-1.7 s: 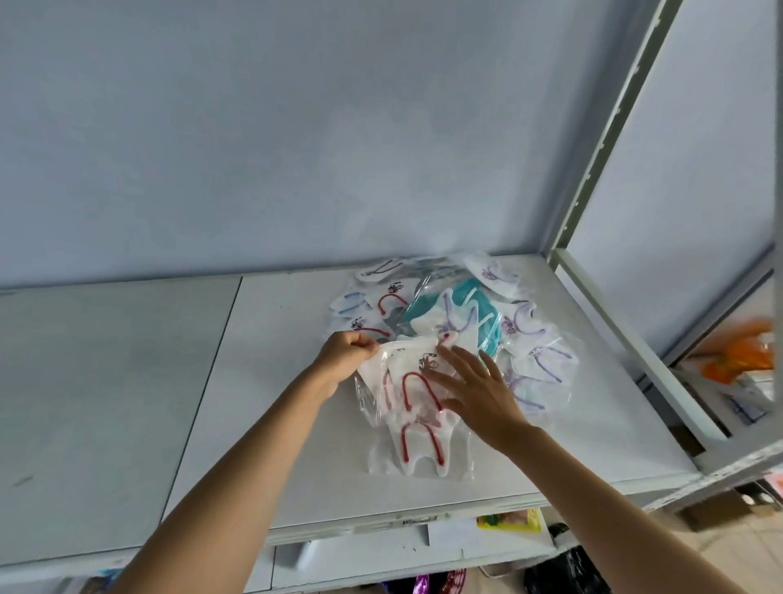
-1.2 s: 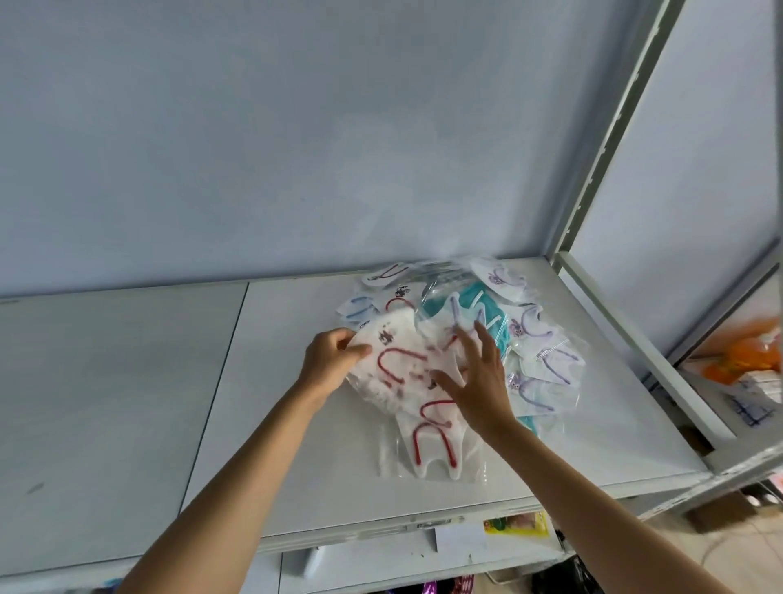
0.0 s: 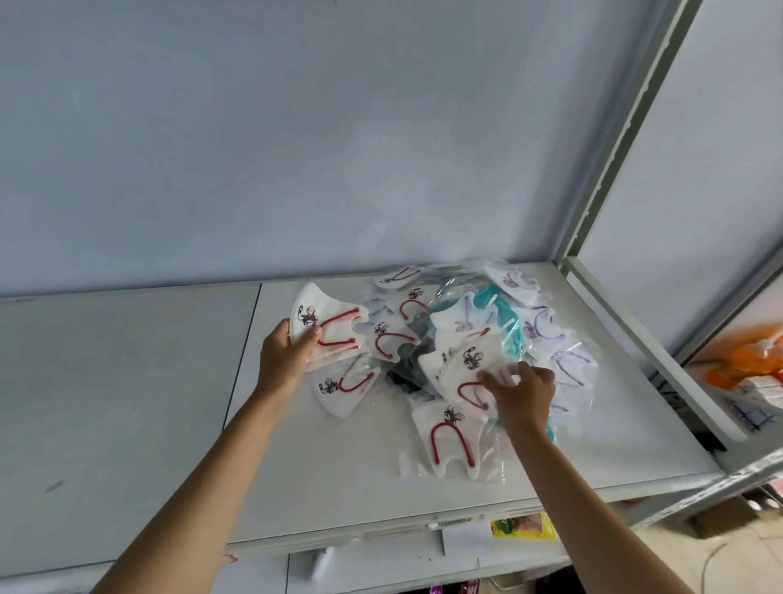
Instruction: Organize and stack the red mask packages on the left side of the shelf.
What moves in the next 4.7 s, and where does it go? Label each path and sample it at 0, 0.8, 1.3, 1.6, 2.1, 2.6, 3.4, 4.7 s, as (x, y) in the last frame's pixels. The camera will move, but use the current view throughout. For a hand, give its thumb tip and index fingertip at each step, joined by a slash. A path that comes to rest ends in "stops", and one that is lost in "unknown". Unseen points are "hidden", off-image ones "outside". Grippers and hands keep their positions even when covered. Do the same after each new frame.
stack of white masks with red loops: (328, 328) (339, 347) (387, 326) (384, 348) (257, 342) (241, 344) (232, 342) (278, 408)
white mask package with red loops: (475, 374) (474, 371) (430, 348) (406, 360) hidden hidden hidden hidden
bunch of white masks with red loops: (346, 386) (346, 386) (346, 386) (346, 386) (346, 386) (340, 379) (335, 368) (444, 451)
left hand: (317, 326)/(314, 332) (334, 346)/(325, 347) (354, 319)/(370, 323) (364, 339)/(370, 348) (246, 333)/(227, 321) (228, 336)/(214, 322) (213, 336)/(203, 324) (259, 398)/(251, 384)
right hand: (480, 372)/(504, 371) (484, 375)/(495, 372) (433, 352)/(436, 348) (403, 361)/(432, 323) (370, 340)/(385, 330) (356, 377)/(362, 364) (341, 374)/(381, 360) (445, 441)/(455, 446)

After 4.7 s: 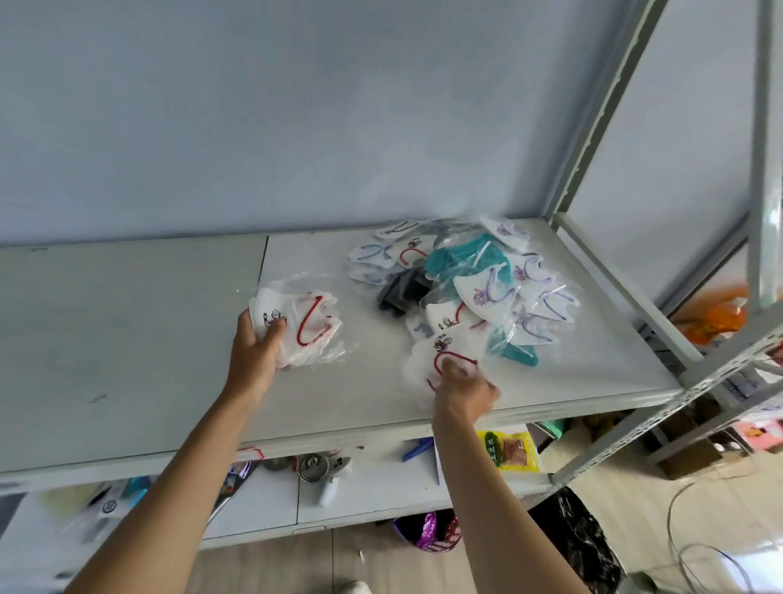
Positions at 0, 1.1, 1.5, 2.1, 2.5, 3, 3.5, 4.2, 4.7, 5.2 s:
stack of white masks with red loops: (297, 326) (300, 325) (252, 328) (267, 308) (317, 312) (371, 313) (392, 320) (339, 311) (319, 313) (304, 284)
bunch of white masks with red loops: (443, 361) (393, 347) (369, 359) (366, 323) (392, 286) (399, 302) (399, 315) hidden hidden hidden
white mask package with red loops: (453, 317) (453, 317) (453, 317) (453, 317) (453, 317) (453, 317) (453, 317) (449, 328) (421, 324) (432, 332)
left hand: (280, 319)/(271, 309) (282, 318)/(271, 309) (237, 321)/(221, 314) (253, 301)/(242, 295) (310, 310)/(302, 299) (343, 293)/(350, 301) (365, 312)/(365, 309) (321, 304)/(319, 294) (298, 306)/(296, 296) (286, 279)/(283, 271)
right hand: (443, 361)/(451, 368) (394, 358)/(409, 339) (389, 364)/(390, 326) (370, 328)/(377, 327) (406, 292)/(402, 288) (391, 302)/(408, 295) (412, 325)/(417, 318) (451, 321)/(473, 294) (419, 313)/(427, 288) (424, 250)/(441, 256)

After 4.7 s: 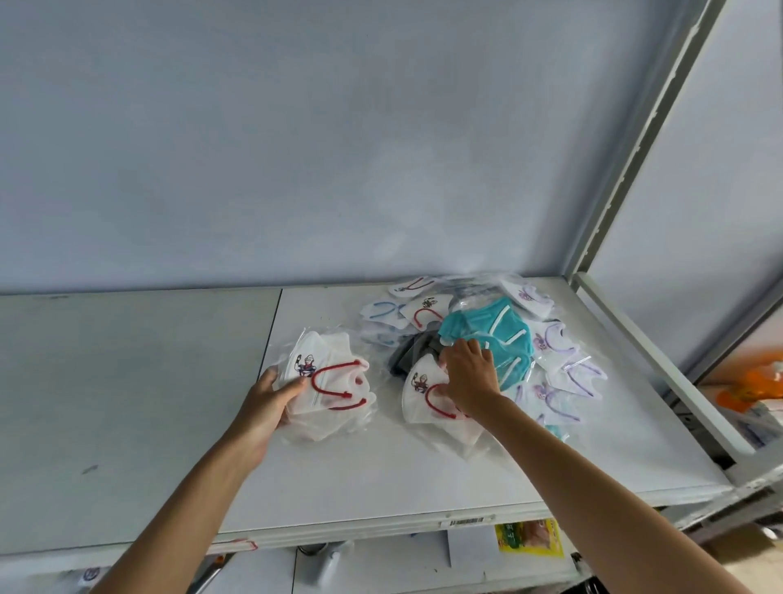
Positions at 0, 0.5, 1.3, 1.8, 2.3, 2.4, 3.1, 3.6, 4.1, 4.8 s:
stack of white masks with red loops: (327, 385) (312, 352) (331, 327) (316, 320) (303, 319) (304, 318) (307, 322) (366, 343) (347, 359) (342, 344)
small bunch of white masks with red loops: (427, 311) (441, 315) (419, 326) (444, 318) (410, 300) (403, 305) (405, 286) (388, 354) hidden hidden
white mask package with red loops: (436, 398) (448, 412) (448, 412) (448, 412) (448, 412) (448, 412) (448, 412) (448, 412) (460, 424) (440, 309)
left hand: (306, 376)/(304, 366) (295, 345)/(293, 338) (314, 322)/(313, 318) (298, 315)/(298, 308) (284, 313)/(283, 304) (285, 312)/(284, 306) (289, 316)/(285, 306) (354, 323)/(358, 326) (343, 349)/(331, 344) (334, 332)/(322, 337)
right hand: (433, 383)/(441, 355) (440, 316)/(457, 325) (419, 324)/(438, 305) (431, 310)/(431, 285) (405, 297)/(414, 285) (396, 299)/(398, 290) (404, 281)/(406, 259) (382, 345)/(386, 304) (458, 404)/(491, 373) (445, 296)/(461, 302)

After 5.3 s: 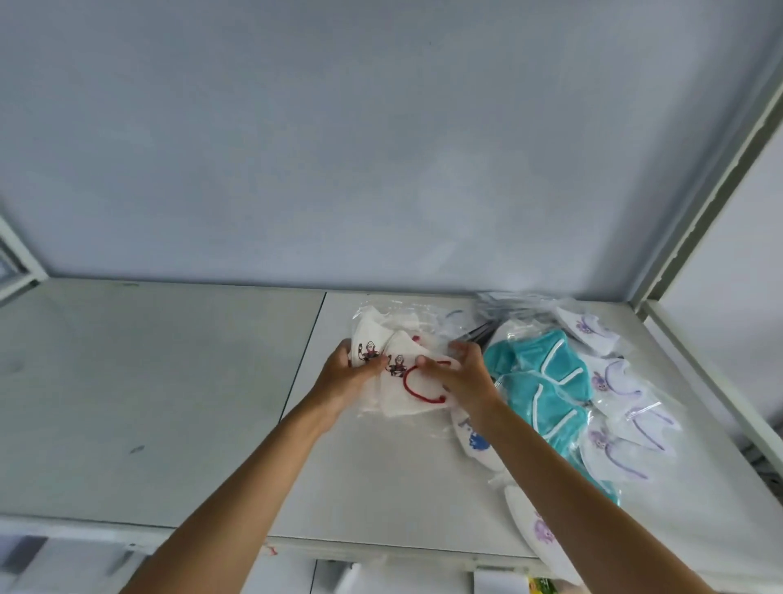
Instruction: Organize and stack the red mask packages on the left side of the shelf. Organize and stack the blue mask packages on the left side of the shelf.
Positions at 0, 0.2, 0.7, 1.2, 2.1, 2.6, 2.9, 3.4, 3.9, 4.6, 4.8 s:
stack of white masks with red loops: (396, 364) (388, 376) (212, 371) outside (12, 325) (43, 298) (29, 299) (29, 299) (29, 299) hidden hidden
left hand: (392, 359)/(375, 350) (376, 372)/(363, 357) (195, 348)/(209, 349) outside (19, 321)/(21, 322) (48, 289)/(31, 284) (40, 281)/(43, 268) (76, 345)/(91, 336) (189, 361)/(207, 341) (366, 365)/(367, 348) (407, 366)/(404, 352)
right hand: (415, 358)/(445, 343) (400, 396)/(415, 366) (236, 378)/(241, 372) outside/(27, 363) (44, 327)/(64, 317) (59, 297)/(89, 282) (86, 295)/(113, 277) (170, 361)/(197, 331) (280, 417)/(316, 381) (487, 412)/(509, 385) (541, 401)/(556, 379)

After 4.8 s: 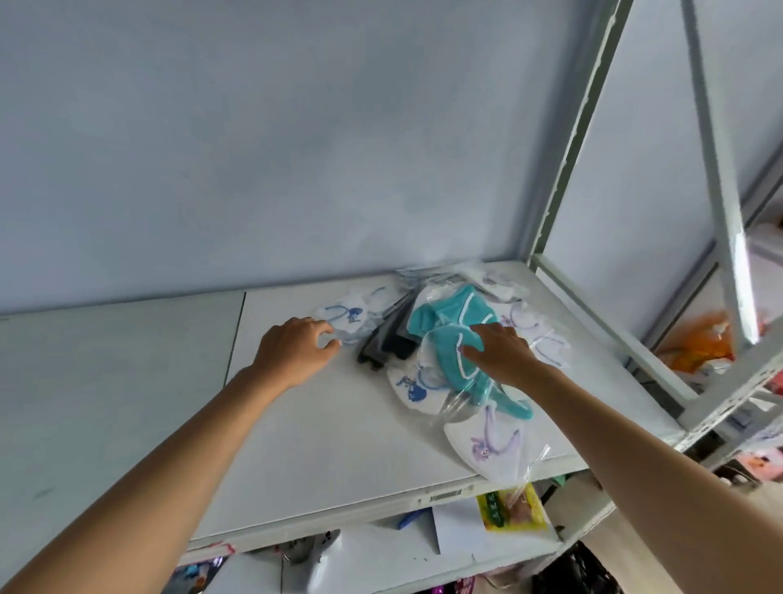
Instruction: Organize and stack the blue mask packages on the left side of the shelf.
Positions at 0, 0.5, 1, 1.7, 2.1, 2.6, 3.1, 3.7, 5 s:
stack of teal mask packages: (455, 331) (457, 332) (460, 318) (453, 312) (437, 306) (495, 302) (433, 308) (324, 313) (281, 340)
teal mask package: hidden hidden hidden hidden hidden (451, 328) (451, 332) (450, 336) (380, 360)
left hand: (338, 336)/(334, 326) (351, 335)/(350, 324) (341, 317)/(342, 309) (334, 315)/(336, 306) (347, 320)/(351, 308) (335, 325)/(339, 315) (424, 284)/(416, 303) (314, 306)/(301, 300) (270, 330)/(256, 328)
right hand: (461, 343)/(471, 324) (464, 365)/(472, 325) (464, 323)/(486, 306) (452, 316)/(467, 309) (444, 307)/(444, 309) (499, 311)/(501, 313) (436, 317)/(437, 315) (453, 331)/(431, 295) (383, 361)/(406, 329)

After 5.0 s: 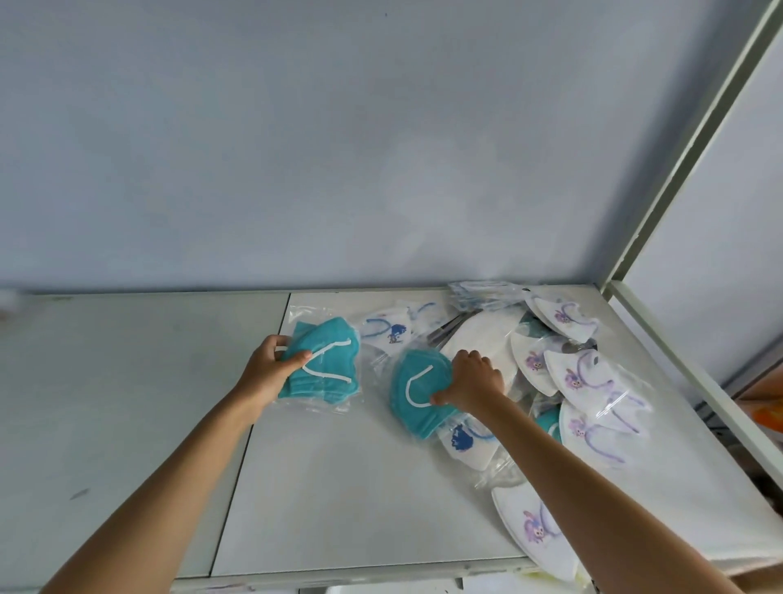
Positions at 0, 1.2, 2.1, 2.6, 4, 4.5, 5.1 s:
stack of teal mask packages: (321, 360) (403, 375) (392, 367) (386, 361) (342, 358) (193, 417) outside
teal mask package: (423, 391) (406, 381) hidden hidden hidden hidden hidden
teal mask package: (548, 423) (548, 423) (539, 412) (512, 333) (350, 369) (178, 446) hidden
left hand: (311, 350)/(297, 344) (391, 352)/(387, 351) (385, 341)/(370, 345) (372, 338)/(351, 346) (321, 339)/(310, 335) (128, 376)/(159, 385) outside
right hand: (428, 396)/(457, 361) (495, 399)/(495, 383) (521, 377)/(520, 367) (512, 300)/(511, 292) (365, 362)/(374, 347) (238, 410)/(243, 333) outside/(55, 394)

